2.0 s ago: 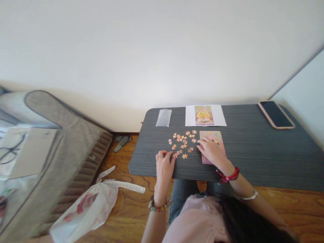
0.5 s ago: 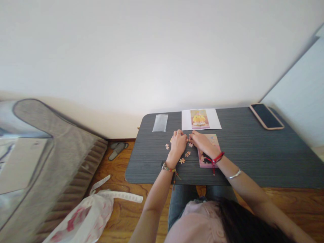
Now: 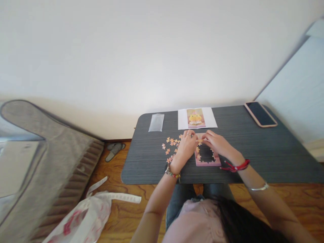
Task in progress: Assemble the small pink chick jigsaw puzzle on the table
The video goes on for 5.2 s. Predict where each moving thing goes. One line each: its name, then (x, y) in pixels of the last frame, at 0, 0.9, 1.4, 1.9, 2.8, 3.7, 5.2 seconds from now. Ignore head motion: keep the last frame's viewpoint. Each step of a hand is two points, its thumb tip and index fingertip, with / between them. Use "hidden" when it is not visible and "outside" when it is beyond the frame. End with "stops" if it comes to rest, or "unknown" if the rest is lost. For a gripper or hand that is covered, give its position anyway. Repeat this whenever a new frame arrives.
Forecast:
left hand: (198, 141)/(197, 140) (201, 143)/(200, 142) (202, 149)/(204, 143) (202, 149)/(203, 144) (195, 153)/(195, 145) (166, 155)/(167, 152) (166, 141)/(167, 141)
right hand: (203, 141)/(202, 140) (204, 142)/(204, 143) (207, 145)/(205, 144) (209, 148)/(204, 144) (216, 147)/(212, 143) (204, 158)/(199, 159) (211, 161)/(206, 161)

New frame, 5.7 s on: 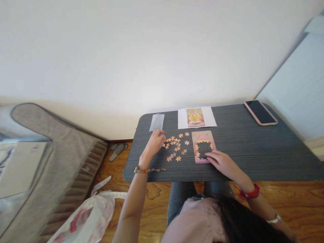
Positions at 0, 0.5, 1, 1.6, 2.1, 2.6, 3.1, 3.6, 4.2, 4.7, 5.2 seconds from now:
yellow-orange puzzle piece: (166, 139) (206, 143) stops
left hand: (166, 140)/(167, 141) (204, 145)/(204, 146) (204, 142)/(203, 143) (204, 141)/(204, 142) (206, 143)/(205, 141) (205, 150)/(206, 144) (195, 148)/(197, 142) (197, 156)/(197, 146) (168, 159)/(169, 158) (167, 161)/(168, 160) (170, 161)/(171, 159)
right hand: (209, 158)/(204, 157) (212, 147)/(209, 147) (211, 144)/(209, 145) (213, 145)/(209, 144) (212, 146)/(210, 145) (213, 147)/(210, 145) (215, 148)/(211, 143) (215, 147)/(213, 142) (191, 158)/(189, 158) (182, 158)/(181, 157) (181, 159)/(181, 159)

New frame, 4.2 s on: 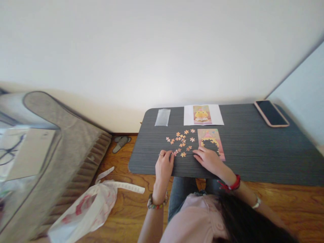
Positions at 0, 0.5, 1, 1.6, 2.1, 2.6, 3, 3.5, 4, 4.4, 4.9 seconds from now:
yellow-orange puzzle piece: (183, 155) (183, 155) (183, 155) (185, 157) (185, 156) (200, 148) (210, 140) stops
left hand: (172, 155)/(173, 153) (171, 156)/(172, 155) (174, 157)/(175, 155) (181, 158)/(183, 157) (181, 156)/(183, 157) (196, 148)/(197, 149) (207, 139)/(207, 140) (205, 140)/(205, 141) (205, 140)/(205, 141) (204, 142)/(206, 142) (205, 145)/(207, 144)
right hand: (195, 155)/(193, 154) (186, 154)/(185, 153) (185, 156)/(184, 155) (188, 158)/(187, 158) (188, 156)/(187, 157) (203, 151)/(200, 152) (218, 144)/(215, 144) (216, 144)/(214, 144) (213, 145)/(210, 143) stops

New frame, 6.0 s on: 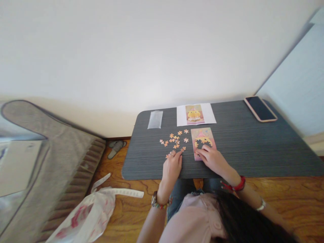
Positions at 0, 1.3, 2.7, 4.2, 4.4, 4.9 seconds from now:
yellow puzzle piece with dark spot: (176, 137) (176, 137) (185, 140) (199, 143) stops
left hand: (180, 156)/(182, 153) (165, 157)/(166, 154) (179, 140)/(181, 139) (196, 143)/(196, 143) stops
right hand: (200, 154)/(196, 153) (179, 139)/(180, 139) (189, 139)/(190, 140) (203, 144)/(204, 145) (203, 142)/(203, 143) (203, 139)/(202, 139)

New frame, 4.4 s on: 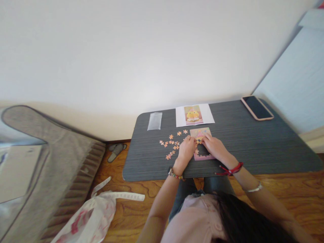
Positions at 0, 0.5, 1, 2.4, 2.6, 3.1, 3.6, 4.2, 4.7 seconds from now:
orange-pink puzzle piece: (175, 147) (175, 147) (175, 147) (175, 147) (175, 147) (175, 147) (175, 147) (175, 147) (190, 152)
left hand: (195, 142)/(195, 143) (195, 144)/(196, 144) (196, 147)/(196, 144) (195, 147)/(194, 140) (195, 147)/(194, 140) (194, 147)/(193, 140) (170, 155)/(169, 152) (173, 149)/(173, 149) (187, 152)/(187, 153)
right hand: (202, 142)/(203, 143) (202, 139)/(201, 139) (203, 143)/(202, 144) (213, 143)/(210, 137) (213, 143)/(210, 136) (214, 142)/(210, 136) (203, 154)/(199, 151) (200, 158)/(195, 155) (196, 152)/(192, 151)

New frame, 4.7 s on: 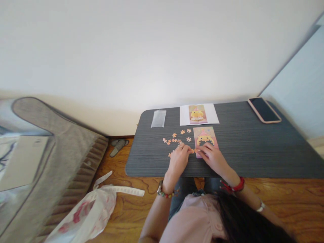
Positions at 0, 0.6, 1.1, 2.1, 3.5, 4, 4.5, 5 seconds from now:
orange-pink puzzle piece: (193, 151) (203, 142) (204, 142) (202, 144) (203, 146) (203, 147) (203, 146) (205, 140)
left hand: (189, 151)/(190, 151) (197, 144)/(198, 142) (198, 145)/(198, 141) (199, 148)/(200, 144) (201, 145)/(200, 149) (201, 149)/(201, 148) (200, 147)/(201, 146) (203, 142)/(202, 144)
right hand: (199, 152)/(195, 150) (207, 143)/(206, 144) (208, 144)/(207, 145) (204, 145)/(204, 148) (206, 149)/(205, 146) (207, 149)/(204, 147) (207, 148)/(205, 145) (208, 143)/(207, 143)

